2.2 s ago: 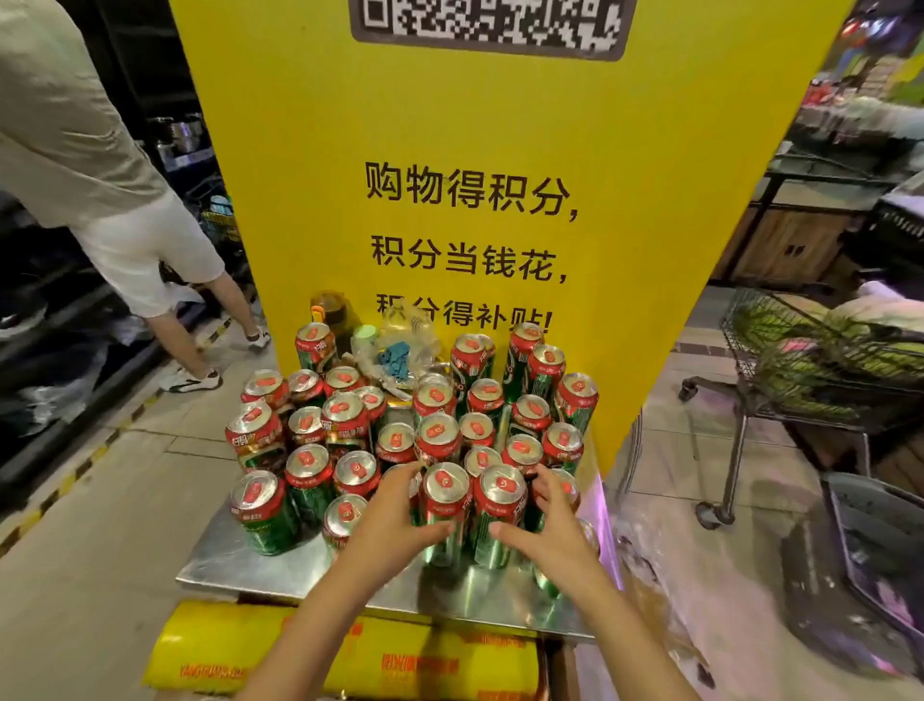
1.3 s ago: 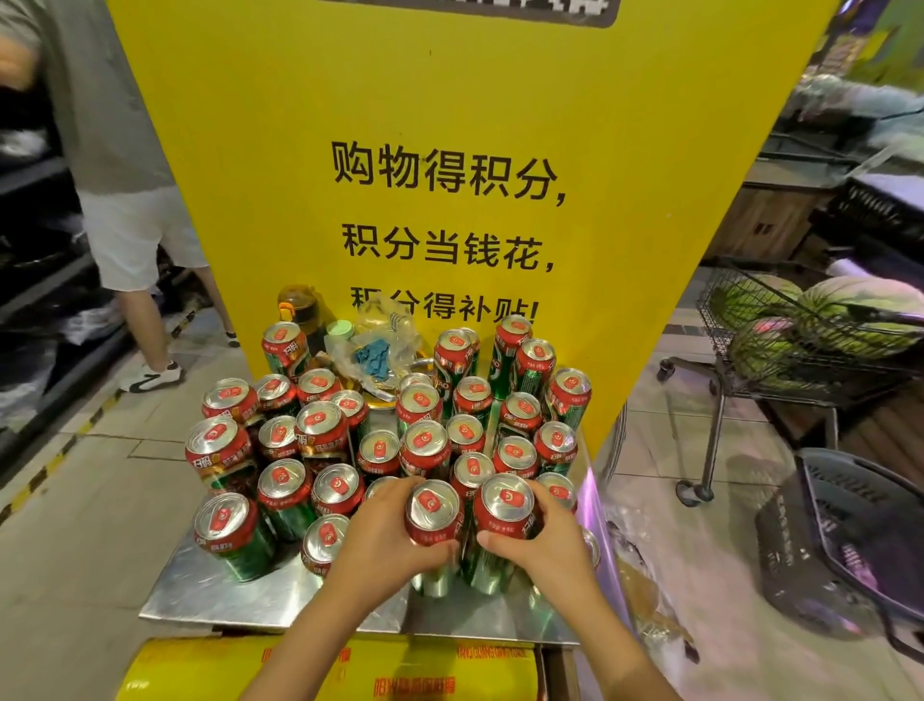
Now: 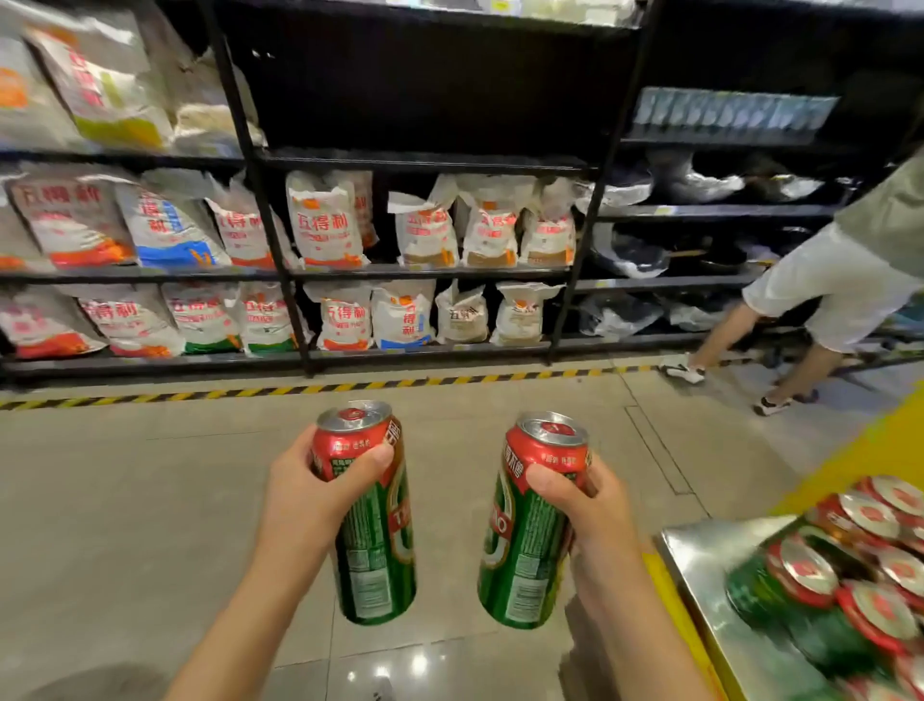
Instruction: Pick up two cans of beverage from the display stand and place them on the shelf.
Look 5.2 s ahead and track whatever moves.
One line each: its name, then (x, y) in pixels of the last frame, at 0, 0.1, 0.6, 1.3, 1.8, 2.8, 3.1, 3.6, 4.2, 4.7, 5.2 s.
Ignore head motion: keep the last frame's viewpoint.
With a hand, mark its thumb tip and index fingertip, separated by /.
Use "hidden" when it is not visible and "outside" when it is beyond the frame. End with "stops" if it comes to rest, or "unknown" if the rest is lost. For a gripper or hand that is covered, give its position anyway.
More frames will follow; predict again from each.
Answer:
tall green and red beer can: (365, 513) (316, 457) (269, 297) (269, 194) (258, 150) (276, 113) (278, 114) (277, 117) (279, 123) stops
tall green and red beer can: (533, 520) (470, 453) (376, 298) (342, 187) (310, 143) (306, 113) (305, 113) (306, 118) (312, 128) stops
left hand: (387, 461)/(374, 426) (334, 405)/(323, 381) (288, 260)/(272, 246) (277, 170)/(261, 164) (264, 131)/(256, 129) (284, 103)/(272, 96) (287, 106)/(277, 104) (287, 115)/(269, 106) (287, 133)/(277, 124) stops
right hand: (529, 490)/(524, 444) (461, 425)/(464, 389) (366, 267)/(383, 268) (334, 165)/(340, 171) (303, 127)/(311, 133) (297, 105)/(306, 105) (296, 106)/(306, 105) (293, 120)/(310, 112) (300, 142)/(311, 129) stops

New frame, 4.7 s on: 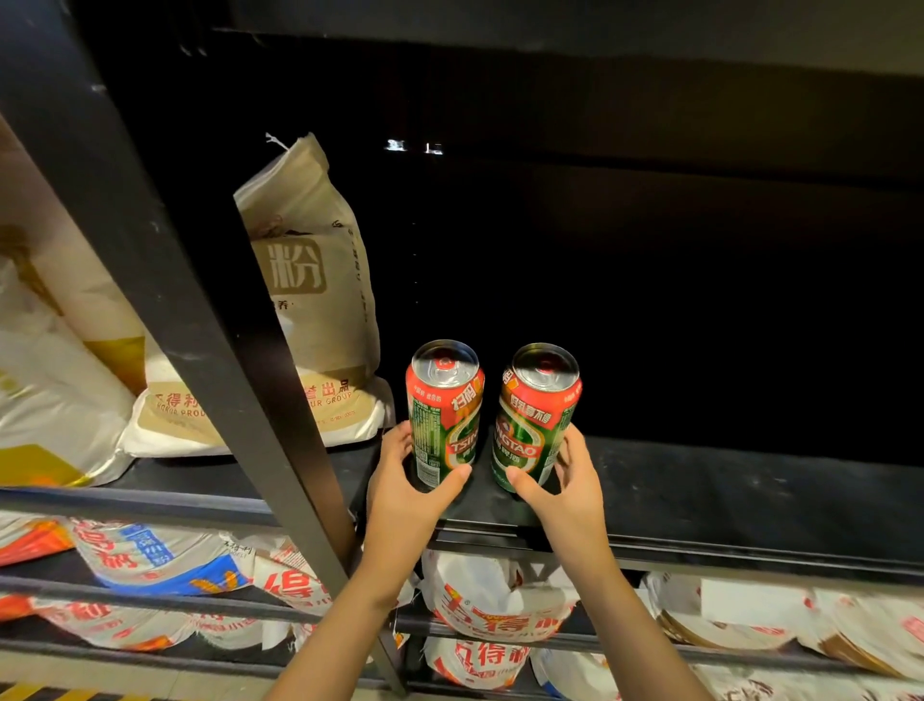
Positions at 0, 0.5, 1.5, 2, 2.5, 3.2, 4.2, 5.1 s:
tall green and red beer can: (445, 416) (449, 414) (455, 404) (450, 386) (447, 362) stops
tall green and red beer can: (534, 419) (529, 416) (526, 408) (518, 391) (511, 366) (506, 371) stops
left hand: (466, 466)/(424, 419) (467, 468)/(429, 424) (467, 462)/(427, 407) (466, 443)/(436, 395) (459, 418)/(438, 383) (454, 435)/(410, 395) unknown
right hand: (504, 473)/(539, 419) (504, 472)/(547, 417) (494, 474)/(525, 417) (489, 455)/(513, 416) (483, 427)/(511, 402) (492, 432)/(533, 390) unknown

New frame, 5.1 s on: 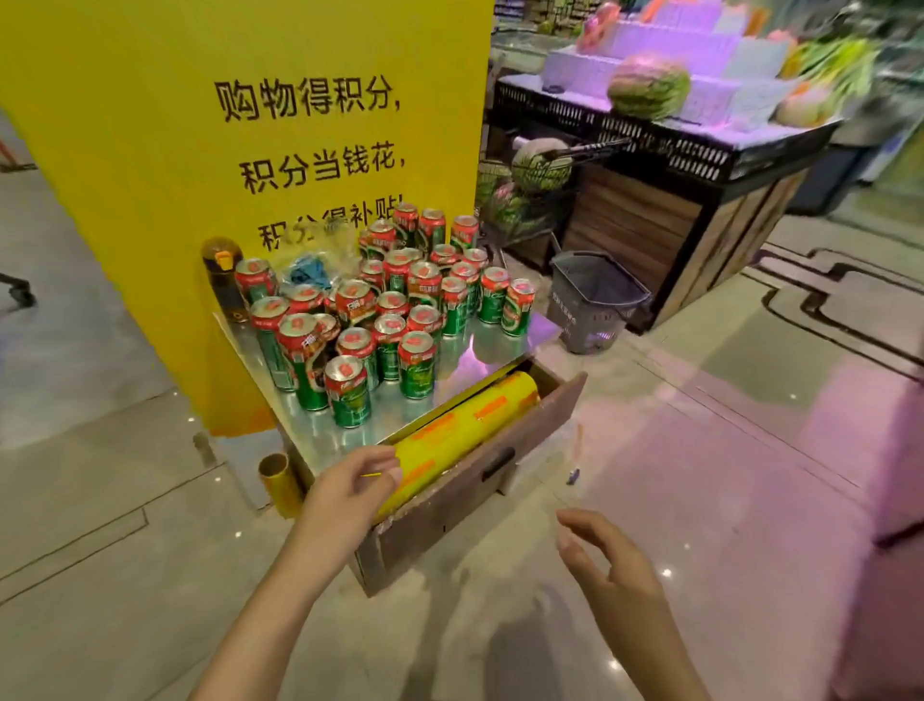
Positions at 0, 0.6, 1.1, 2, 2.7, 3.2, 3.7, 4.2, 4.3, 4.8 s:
tall green and red beer can: (306, 361) (306, 361) (306, 361) (298, 367) (288, 301) (352, 432) outside hidden hidden hidden
tall green and red beer can: (423, 288) (423, 288) (423, 288) (427, 279) (450, 207) (418, 263) (267, 693) hidden hidden hidden
left hand: (399, 467)/(405, 448) (382, 431)/(372, 416) (321, 340)/(277, 339) (331, 335)/(286, 330) (327, 260)/(284, 247) (368, 352)/(322, 362) unknown
right hand: (556, 538)/(549, 520) (510, 353)/(502, 342) (433, 293)/(437, 261) (419, 293)/(417, 266) (438, 220)/(438, 185) (421, 266)/(378, 244) outside unknown

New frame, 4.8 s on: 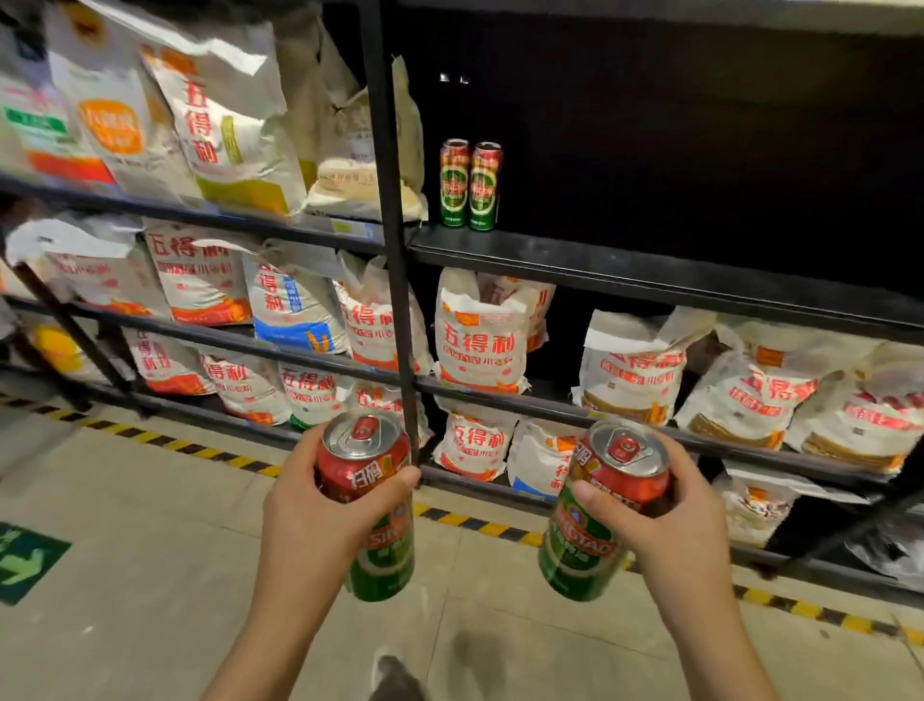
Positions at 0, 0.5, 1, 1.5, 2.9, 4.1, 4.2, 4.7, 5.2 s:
tall green and red beer can: (368, 503) (385, 249) (431, 178) (442, 169) (440, 188) stops
tall green and red beer can: (602, 507) (484, 261) (487, 180) (485, 169) (478, 194) stops
left hand: (416, 476)/(369, 418) (419, 258)/(392, 228) (456, 183)/(435, 165) (465, 170)/(441, 158) (453, 222)/(430, 194) (454, 226)/(439, 203) stops
right hand: (567, 497)/(616, 435) (470, 266)/(503, 242) (475, 187)/(500, 170) (470, 179)/(493, 158) (465, 226)/(487, 205) (467, 235)/(487, 215) stops

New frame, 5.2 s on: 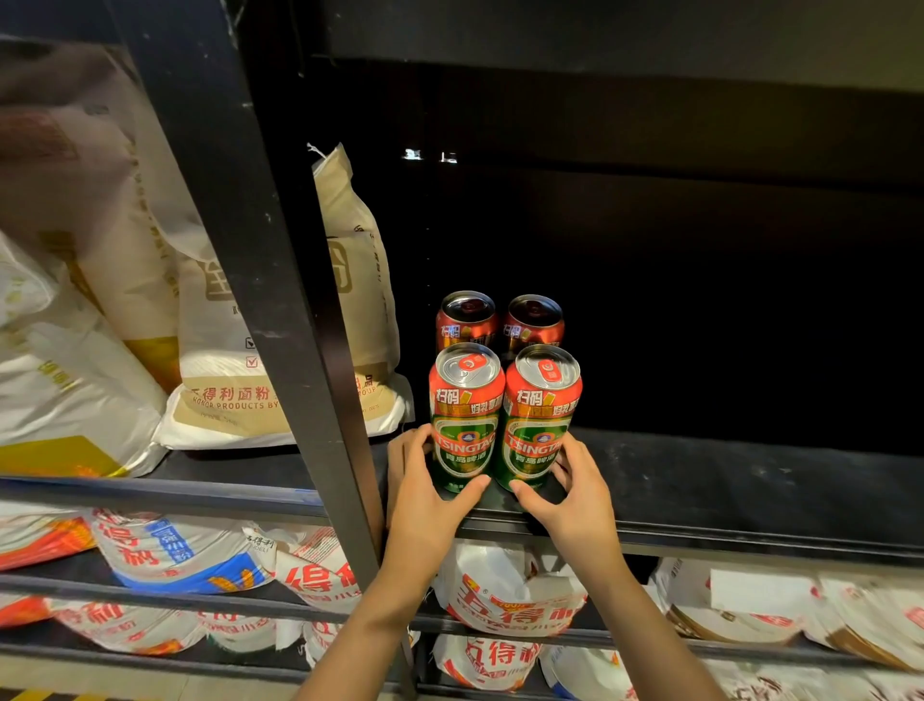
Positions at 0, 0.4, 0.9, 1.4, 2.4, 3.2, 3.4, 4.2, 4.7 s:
left hand: (486, 478)/(442, 423) (476, 474)/(439, 423) (475, 471)/(440, 417) (486, 573)/(487, 522) unknown
right hand: (509, 485)/(538, 428) (508, 480)/(534, 426) (508, 478)/(534, 426) (611, 609)/(617, 572) unknown

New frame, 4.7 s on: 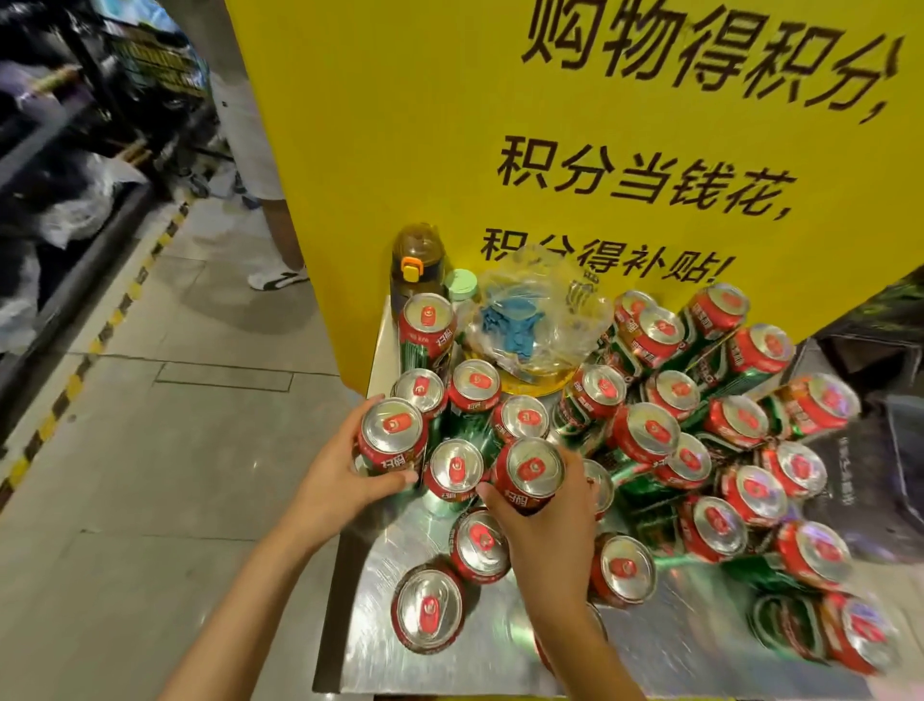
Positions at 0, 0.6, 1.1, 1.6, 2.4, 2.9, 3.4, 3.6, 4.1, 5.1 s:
tall green and red beer can: (391, 441) (363, 447) outside hidden hidden hidden hidden hidden hidden hidden
tall green and red beer can: (524, 478) (583, 448) (653, 664) outside hidden hidden hidden hidden hidden hidden
left hand: (421, 481)/(395, 400) (419, 470)/(366, 393) outside/(189, 635) unknown
right hand: (474, 485)/(533, 441) (541, 463)/(600, 398) outside/(661, 529) unknown

